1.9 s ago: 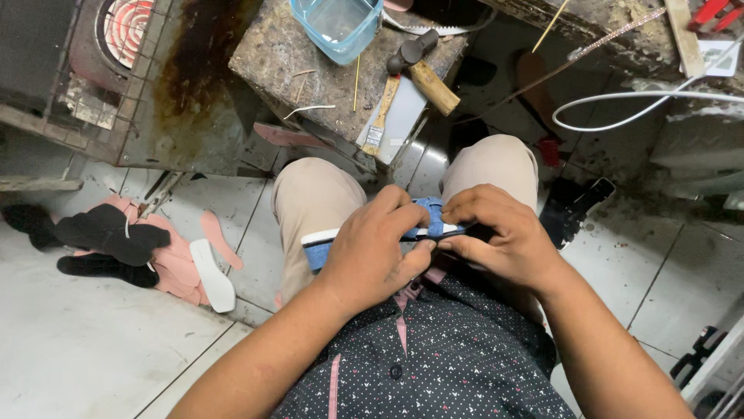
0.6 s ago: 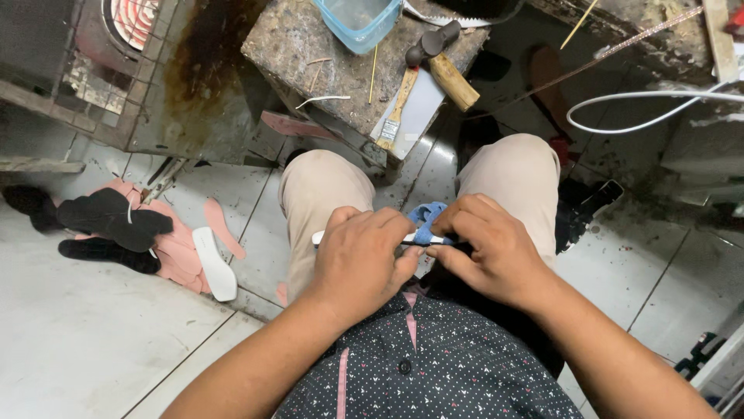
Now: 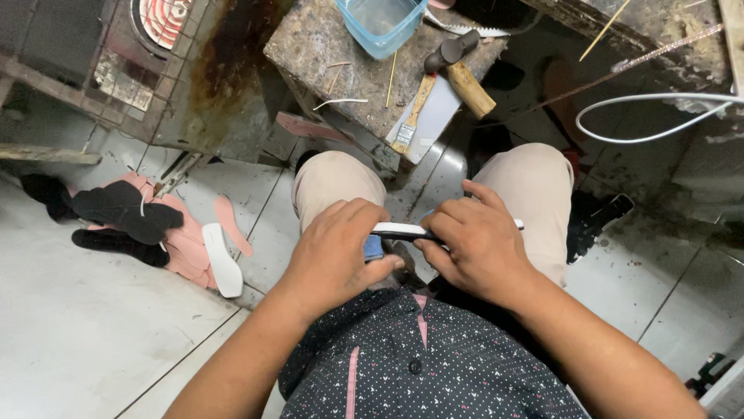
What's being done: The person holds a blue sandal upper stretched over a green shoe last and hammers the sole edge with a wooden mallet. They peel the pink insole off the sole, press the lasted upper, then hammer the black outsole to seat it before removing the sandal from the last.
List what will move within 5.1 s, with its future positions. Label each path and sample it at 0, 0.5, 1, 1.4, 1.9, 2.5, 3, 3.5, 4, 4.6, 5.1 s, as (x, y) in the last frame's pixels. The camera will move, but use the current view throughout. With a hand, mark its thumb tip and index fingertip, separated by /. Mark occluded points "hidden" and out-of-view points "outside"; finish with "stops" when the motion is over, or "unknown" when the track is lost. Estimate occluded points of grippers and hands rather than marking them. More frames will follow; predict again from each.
sandal with blue braided strap: (418, 233) (406, 225) (438, 254) (518, 280) (566, 283) (629, 252) (405, 190) (380, 171) (382, 193) (453, 229) (477, 238)
left hand: (394, 264)/(381, 223) (376, 258)/(354, 210) (444, 329)/(437, 206) (516, 360)/(532, 225) (571, 366)/(582, 212) (520, 273)/(496, 238) (416, 202)/(428, 199) (426, 237)/(413, 193) (378, 218)/(404, 206) (433, 261)/(425, 221) (468, 269)/(471, 231)
right hand: (422, 243)/(429, 228) (396, 232)/(409, 219) (456, 308)/(472, 222) (503, 340)/(535, 243) (551, 322)/(612, 248) (580, 312)/(728, 253) (529, 195)/(484, 173) (498, 193)/(449, 171) (409, 235)/(422, 209) (492, 262)/(506, 222) (490, 266)/(501, 230)

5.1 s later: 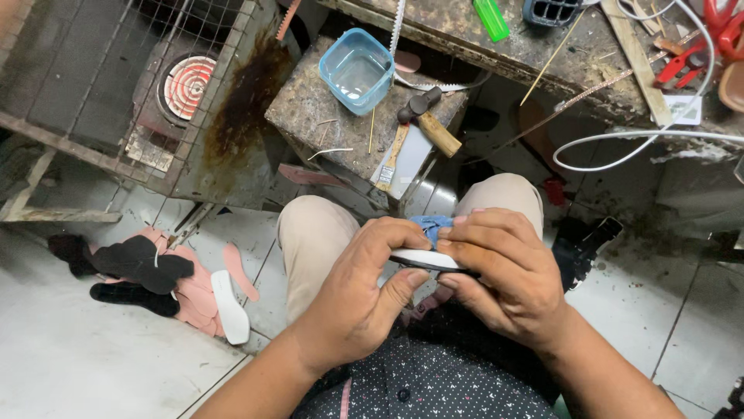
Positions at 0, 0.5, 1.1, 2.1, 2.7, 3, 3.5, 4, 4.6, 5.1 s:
sandal with blue braided strap: (428, 250) (471, 269) (552, 287) (463, 273) (419, 280) (402, 278) (299, 274) (299, 282) (295, 258) (347, 220)
left hand: (421, 275)/(420, 244) (455, 304)/(454, 266) (550, 336)/(544, 297) (403, 320)/(396, 267) (367, 331)/(369, 282) (413, 350)/(391, 243) (229, 234)/(290, 208) (254, 238)/(300, 223) (297, 214)/(325, 211) (358, 179)/(390, 185)
right hand: (444, 275)/(446, 243) (486, 297)/(494, 269) (549, 360)/(561, 297) (552, 272)/(543, 243) (487, 272)/(479, 247) (436, 264)/(426, 242) (587, 232)/(588, 224) (503, 336)/(507, 335) (562, 326)/(562, 336) (533, 327)/(552, 334)

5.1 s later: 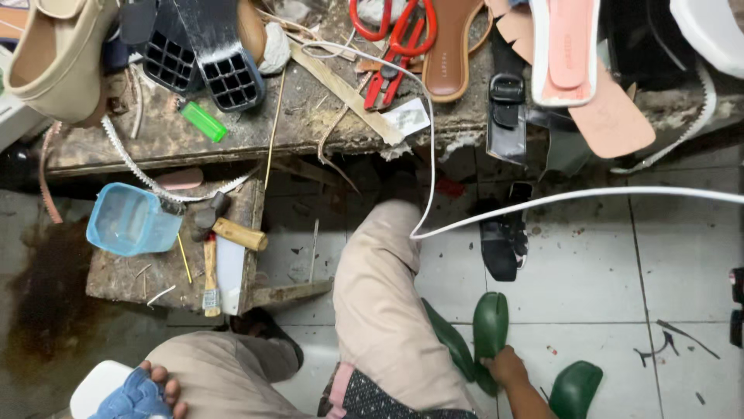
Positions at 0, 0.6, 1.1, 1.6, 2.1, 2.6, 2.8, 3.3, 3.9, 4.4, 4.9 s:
sandal with blue braided strap: (122, 398) (146, 387) (131, 413) (135, 402) (144, 383) (168, 377) (177, 374) (135, 408) outside outside outside
green shoe last: (489, 332) (496, 313) (493, 294) (491, 305) stops
green shoe last: (449, 340) (449, 340) (449, 340) (430, 328) (447, 321) (447, 321) (447, 321) (447, 321) hidden hidden hidden
green shoe last with blue loop: (574, 390) (574, 390) (574, 390) (574, 390) (574, 390) (567, 409) (553, 399) (510, 346) (460, 271) (388, 363) (378, 371)
left hand: (140, 335)/(166, 329) (90, 357)/(176, 319) (60, 401)/(162, 346) (135, 354)/(161, 338) (168, 329)/(182, 334) (159, 331)/(202, 325) (151, 335)/(209, 324) (72, 388)/(172, 337) outside/(95, 371) outside/(63, 366) outside/(173, 371)
right hand: (464, 352)/(493, 345) (489, 317)/(484, 314) (487, 307)/(504, 303) (437, 359)/(451, 328) (481, 362)/(497, 351) (553, 414)/outside (536, 385)/(567, 403) (526, 353)/(513, 349) (429, 328)/(428, 294) outside/(352, 381) outside/(302, 400)

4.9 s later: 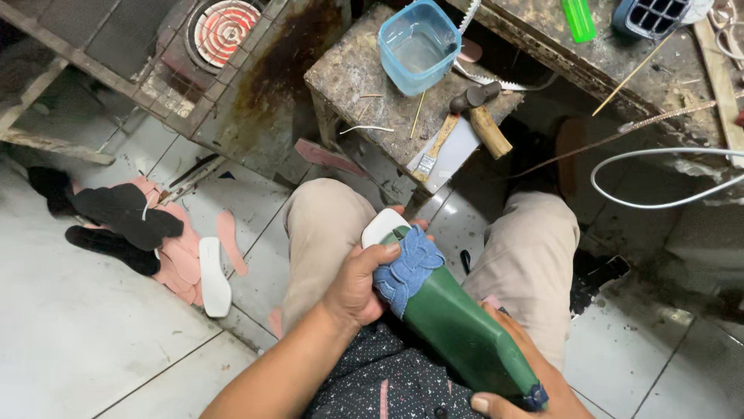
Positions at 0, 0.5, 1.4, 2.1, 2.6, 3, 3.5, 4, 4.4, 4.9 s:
sandal with blue braided strap: (416, 279) (417, 264) (503, 266) (466, 258) (455, 236) (466, 238) (475, 249) (468, 265) (476, 256) (493, 253)
hammer with wooden handle: (484, 120) (484, 120) (481, 114) (606, 333) (453, 263) (597, 325) (451, 277) (506, 264) (516, 276) (533, 282)
green shoe last with blue loop: (459, 324) (443, 244) hidden (626, 212) (528, 103) (557, 211) (589, 334) outside hidden hidden
left hand: (390, 247)/(402, 211) (389, 230)/(418, 209) (454, 266)/(483, 218) (417, 254)/(397, 218) (415, 254)/(390, 212) (419, 230)/(396, 200) (428, 244)/(410, 207) (429, 300)/(426, 231) (427, 290)/(427, 224) (454, 266)/(483, 212)
right hand: (480, 390)/(486, 310) (474, 348)/(475, 288) (473, 133)/(499, 114) (504, 302)/(516, 270) (458, 282)/(477, 257) (514, 316)/(544, 278) (463, 313)/(482, 289) (513, 319)/(524, 282) (511, 314)/(530, 297) (531, 310)/(555, 300)

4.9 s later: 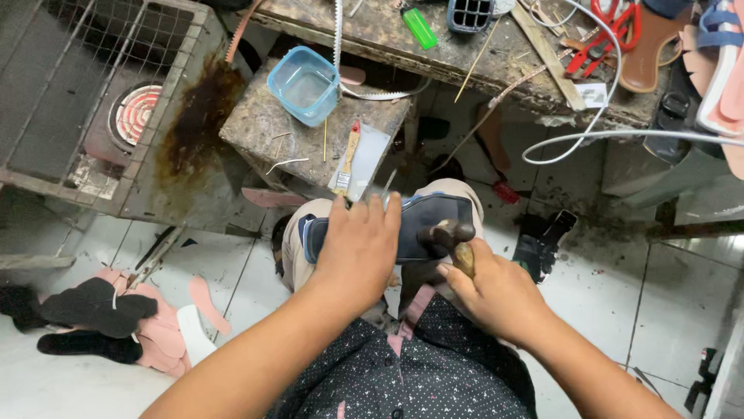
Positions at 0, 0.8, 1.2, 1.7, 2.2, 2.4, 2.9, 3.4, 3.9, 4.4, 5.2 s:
sandal with blue braided strap: (401, 230) (408, 244) (396, 289) (341, 283) (337, 289) (338, 289) (349, 279) (357, 279) (355, 282) (358, 281) (350, 279)
hammer with wooden handle: (458, 248) (510, 247) (506, 266) (394, 259) (388, 276) (388, 275) (399, 269) (397, 250) (391, 237) (399, 224) (355, 185)
green shoe last with blue loop: hidden hidden (361, 281) (297, 315) (306, 323) (308, 322) (322, 313) (328, 315) (327, 319) (329, 325) (319, 321)
left hand: (375, 252)/(381, 200) (393, 262)/(389, 218) (418, 282)/(430, 220) (342, 247)/(340, 197) (312, 230)/(315, 220) (314, 233)/(316, 223) (339, 232)/(320, 211) (331, 222)/(327, 203) (331, 227)/(327, 208) (330, 229)/(326, 201) (327, 229)/(330, 201)
right hand: (452, 270)/(473, 256) (495, 272)/(507, 267) (498, 272)/(497, 267) (387, 262)/(388, 271) (378, 288)/(380, 288) (381, 284)/(383, 293) (390, 276)/(391, 283) (386, 263)/(393, 258) (379, 251)/(393, 241) (389, 241)/(399, 244) (340, 207)/(353, 204)

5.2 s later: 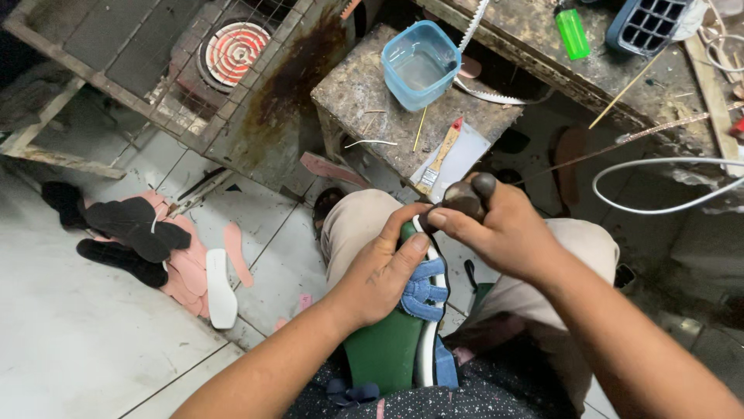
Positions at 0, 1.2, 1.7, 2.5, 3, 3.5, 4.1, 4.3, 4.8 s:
sandal with blue braided strap: (430, 303) (493, 320) (506, 307) (487, 299) (480, 296) (458, 281) (455, 284) (461, 281) (439, 281)
hammer with wooden handle: (463, 201) (581, 286) (607, 325) (580, 301) (583, 299) (543, 286) (521, 274) (508, 269) (492, 273)
green shoe last with blue loop: (386, 338) (384, 275) (402, 285) (390, 284) (379, 285) (354, 279) (355, 277) (360, 272) (400, 306)
left hand: (421, 243)/(424, 209) (486, 363)/(509, 279) (514, 362)/(520, 250) (499, 355)/(470, 287) (494, 349)/(469, 283) (448, 331)/(446, 271) (445, 328)/(447, 280) (454, 319)/(449, 265) (382, 260)/(365, 226)
right hand: (440, 221)/(451, 221) (554, 310)/(550, 299) (569, 357)/(589, 316) (564, 323)/(566, 319) (556, 330)/(578, 308) (523, 309)/(533, 296) (484, 298)/(501, 275) (496, 308)/(510, 278) (479, 312)/(494, 278)

